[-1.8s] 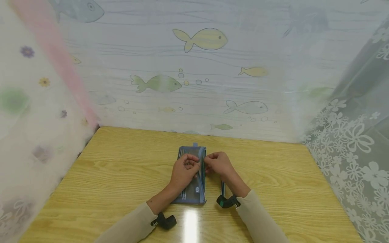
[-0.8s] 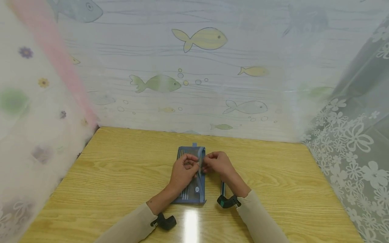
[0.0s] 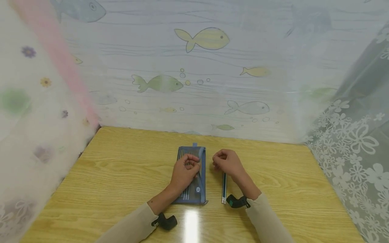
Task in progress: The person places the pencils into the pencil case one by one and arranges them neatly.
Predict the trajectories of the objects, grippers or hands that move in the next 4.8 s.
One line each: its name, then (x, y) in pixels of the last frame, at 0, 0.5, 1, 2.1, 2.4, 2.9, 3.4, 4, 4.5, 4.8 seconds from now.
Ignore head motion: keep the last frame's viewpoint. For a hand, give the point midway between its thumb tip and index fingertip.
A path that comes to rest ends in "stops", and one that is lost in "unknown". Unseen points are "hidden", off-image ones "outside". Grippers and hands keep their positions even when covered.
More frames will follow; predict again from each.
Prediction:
teal striped pencil: (226, 180) (226, 180) (226, 180) (234, 181) (234, 181) (230, 181) (221, 178) (213, 175) (208, 174) (205, 174)
right hand: (212, 158) (226, 165) (226, 170) (230, 175) (230, 175) (227, 173) (219, 169) (209, 166) (205, 164) (202, 162)

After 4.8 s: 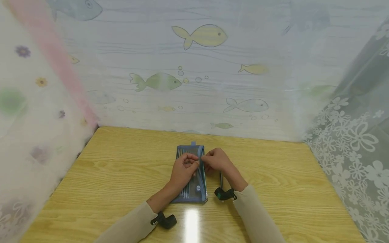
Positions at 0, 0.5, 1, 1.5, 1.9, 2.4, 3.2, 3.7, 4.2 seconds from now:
right hand: (201, 161) (201, 160) (206, 158) (211, 160) (212, 161) (218, 165) (224, 174) stops

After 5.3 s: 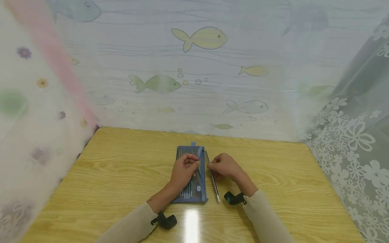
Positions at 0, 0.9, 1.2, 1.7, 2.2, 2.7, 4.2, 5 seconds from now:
blue mesh pencil case: (190, 175) (190, 175) (190, 174) (190, 175) (190, 175) (190, 175) (185, 156) (184, 158)
dark striped pencil: (212, 175) (206, 174) (203, 174) hidden hidden hidden hidden hidden
left hand: (198, 161) (197, 161) (197, 161) (198, 161) (198, 161) (198, 161) (195, 147) (191, 145)
right hand: (209, 169) (203, 165) (201, 164) (201, 164) (204, 160) (208, 159) (223, 152) (223, 153)

